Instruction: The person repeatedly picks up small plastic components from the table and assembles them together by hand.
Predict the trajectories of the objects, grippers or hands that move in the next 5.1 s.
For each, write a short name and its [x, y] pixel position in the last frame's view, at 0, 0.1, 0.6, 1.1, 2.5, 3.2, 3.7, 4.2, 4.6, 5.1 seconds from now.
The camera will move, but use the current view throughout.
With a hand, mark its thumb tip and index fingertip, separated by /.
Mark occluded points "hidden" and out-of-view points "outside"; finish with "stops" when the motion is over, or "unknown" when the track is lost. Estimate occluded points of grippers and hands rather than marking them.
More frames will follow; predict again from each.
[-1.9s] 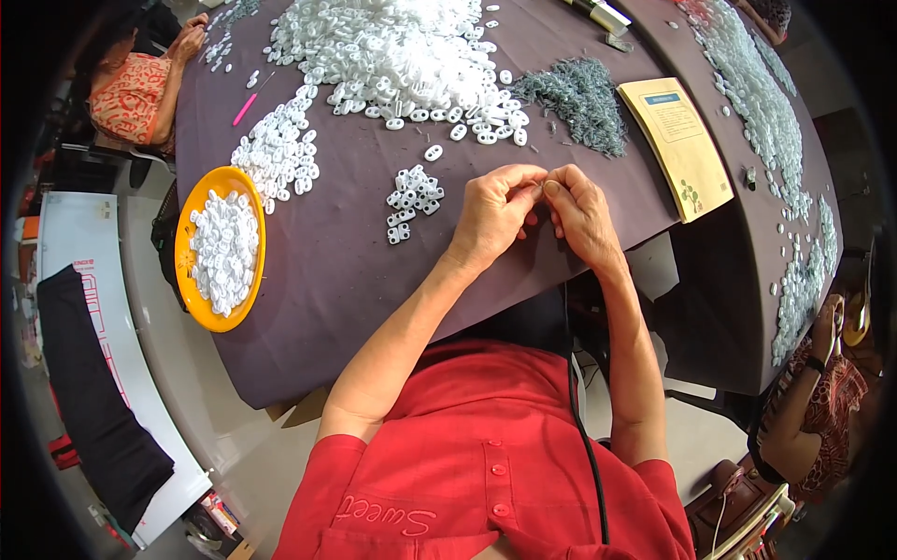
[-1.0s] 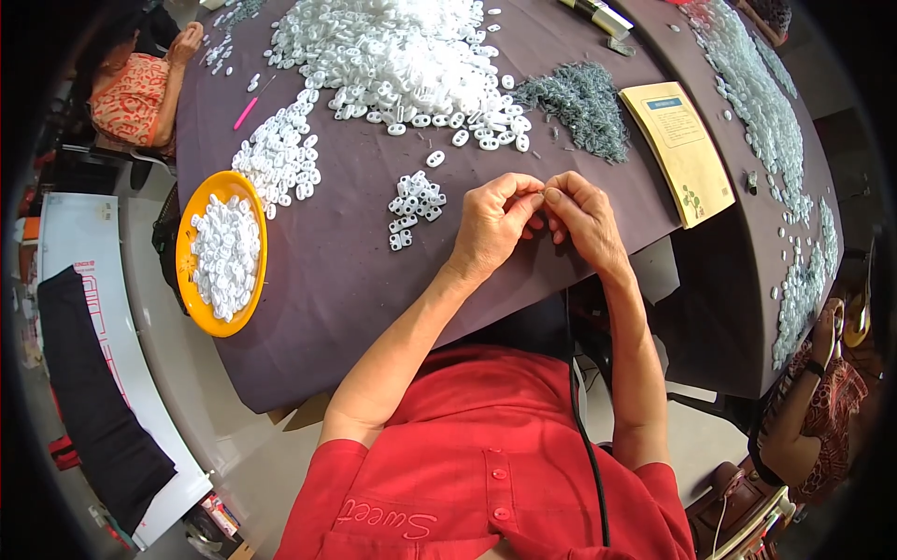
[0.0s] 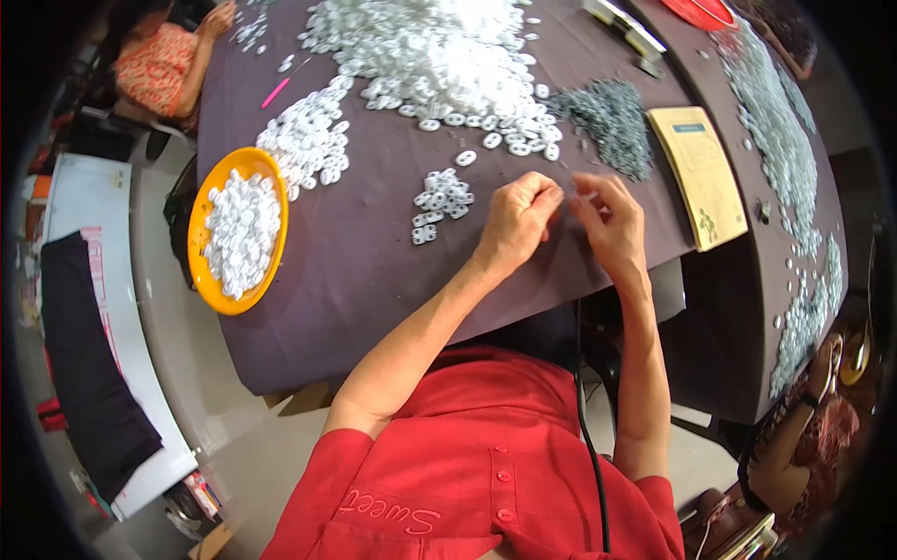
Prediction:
white two-hole plastic piece: hidden hidden hidden [429, 180] [503, 228] [504, 225] [504, 229] [506, 223] [474, 225] [472, 221]
small gray pin: hidden hidden hidden hidden [508, 229] hidden hidden hidden [480, 226] [481, 220]
left hand: [558, 188]/[561, 198] [561, 190]/[565, 203] [440, 181]/[439, 179] [425, 179]/[421, 179] [501, 226]/[505, 228] [503, 224]/[509, 227] [501, 229]/[510, 233] [503, 224]/[512, 227] [479, 227]/[484, 228] [473, 221]/[479, 223]
right hand: [580, 199]/[578, 180] [572, 208]/[570, 195] [561, 220]/[561, 220] [554, 226]/[555, 223] [517, 231]/[513, 227] [517, 228]/[513, 228] [514, 235]/[510, 235] [517, 230]/[514, 231] [500, 204]/[493, 193] [486, 161]/[488, 155]

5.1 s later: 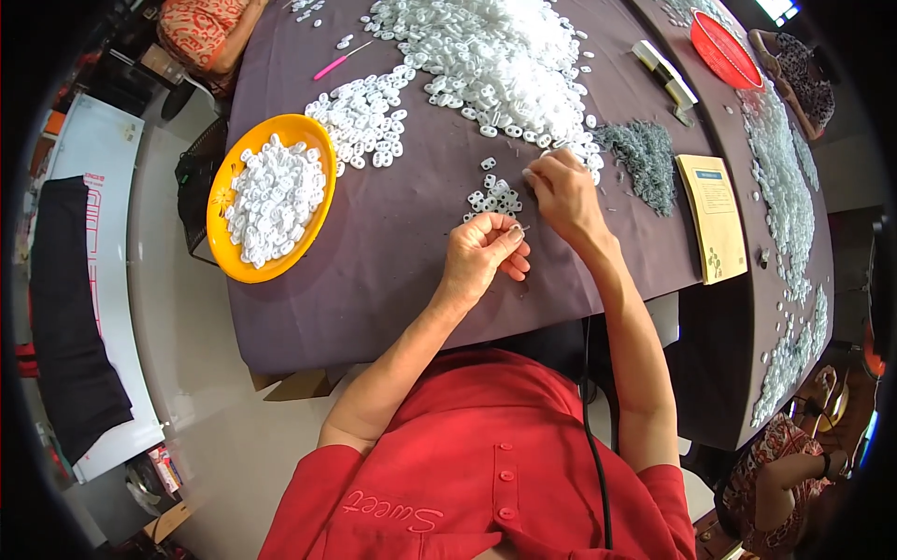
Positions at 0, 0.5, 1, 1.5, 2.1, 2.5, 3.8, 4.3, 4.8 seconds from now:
white two-hole plastic piece: [516, 228] [546, 227] [551, 234] [552, 236] [548, 238] [550, 235] [556, 247] [556, 250] [550, 253]
small gray pin: [524, 228] [554, 226] [559, 234] [559, 237] hidden hidden hidden hidden hidden
left hand: [518, 228]/[522, 231] [546, 224]/[548, 227] [552, 233]/[552, 232] [553, 235]/[553, 237] [550, 235]/[553, 238] [551, 229]/[557, 236] [553, 225]/[557, 237] [551, 232]/[553, 243] [545, 232]/[550, 247]
right hand: [532, 175]/[534, 170] [568, 236]/[563, 225] [579, 232]/[571, 218] [571, 234]/[567, 220] [565, 237]/[563, 224] [564, 234]/[561, 222] [553, 253]/[559, 230] [553, 256]/[556, 237] [553, 259]/[553, 236]

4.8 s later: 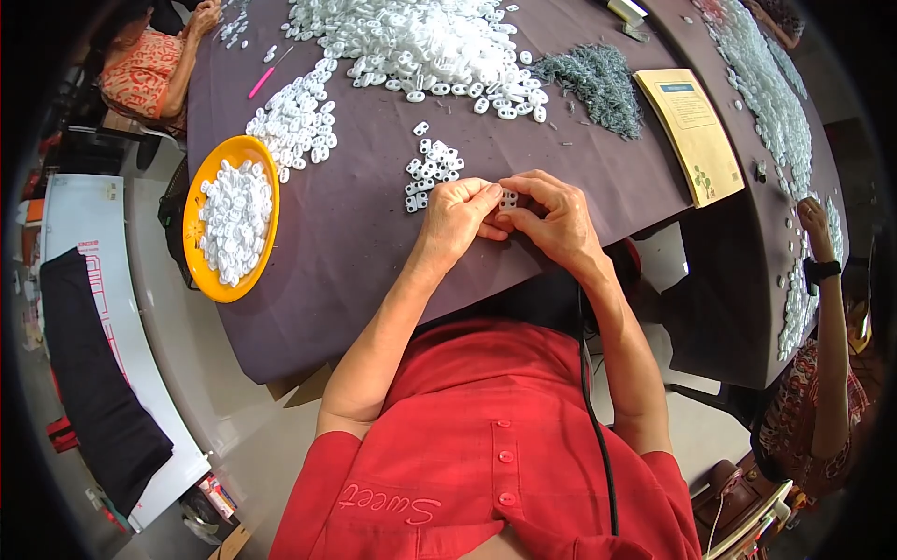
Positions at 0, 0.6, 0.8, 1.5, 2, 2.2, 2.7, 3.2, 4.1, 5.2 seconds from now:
left hand: [497, 184]/[508, 198] [503, 190]/[510, 203] [502, 191]/[510, 204] [503, 194]/[511, 208] [499, 189]/[511, 201] [498, 189]/[507, 204] [501, 192]/[510, 205] [500, 192]/[511, 200] [503, 198]/[511, 199] [509, 200]/[510, 207]
right hand: [511, 211]/[507, 186] [512, 210]/[507, 190] [513, 209]/[508, 189] [516, 209]/[510, 191] [512, 206]/[508, 185] [513, 208]/[507, 185] [514, 207]/[508, 189] [510, 206]/[506, 187] [516, 200]/[510, 183] [516, 193]/[510, 183]

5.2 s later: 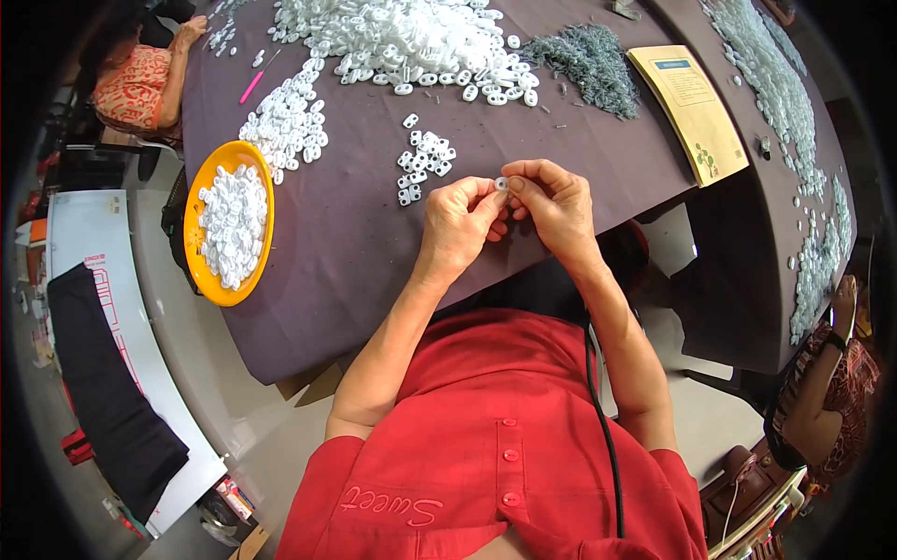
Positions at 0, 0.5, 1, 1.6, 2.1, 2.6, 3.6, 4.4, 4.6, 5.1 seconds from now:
right hand: [511, 180]/[505, 171] [514, 172]/[508, 165] [511, 179]/[504, 172] [513, 172]/[506, 163] [514, 180]/[504, 170] [513, 182]/[506, 173] [505, 199]/[503, 173] stops

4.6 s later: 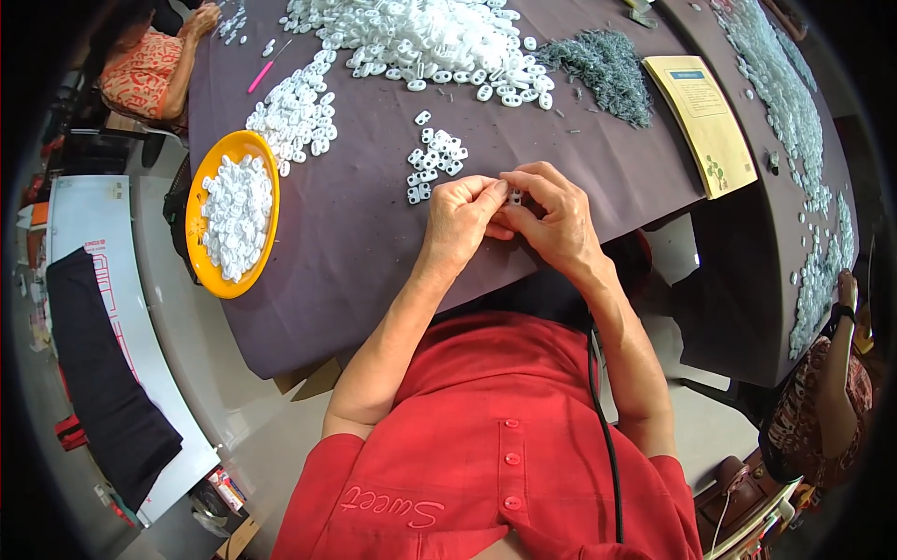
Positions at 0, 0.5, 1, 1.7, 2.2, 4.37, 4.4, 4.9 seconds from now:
white oval plastic piece: [422, 118] [422, 118] [422, 118] [422, 118] [422, 118] [481, 187] [485, 189] [490, 199]
left hand: [502, 180]/[513, 190] [505, 184]/[516, 191] [505, 185]/[515, 194] [499, 185]/[512, 196] [497, 189]/[508, 196] [480, 182]/[482, 175] [481, 184]/[483, 177] unknown
right hand: [511, 206]/[509, 179] [516, 205]/[512, 182] [515, 204]/[512, 187] [510, 203]/[511, 183] [521, 207]/[518, 184] [513, 188]/[504, 185] [512, 190]/[503, 186] [505, 201]/[500, 191]

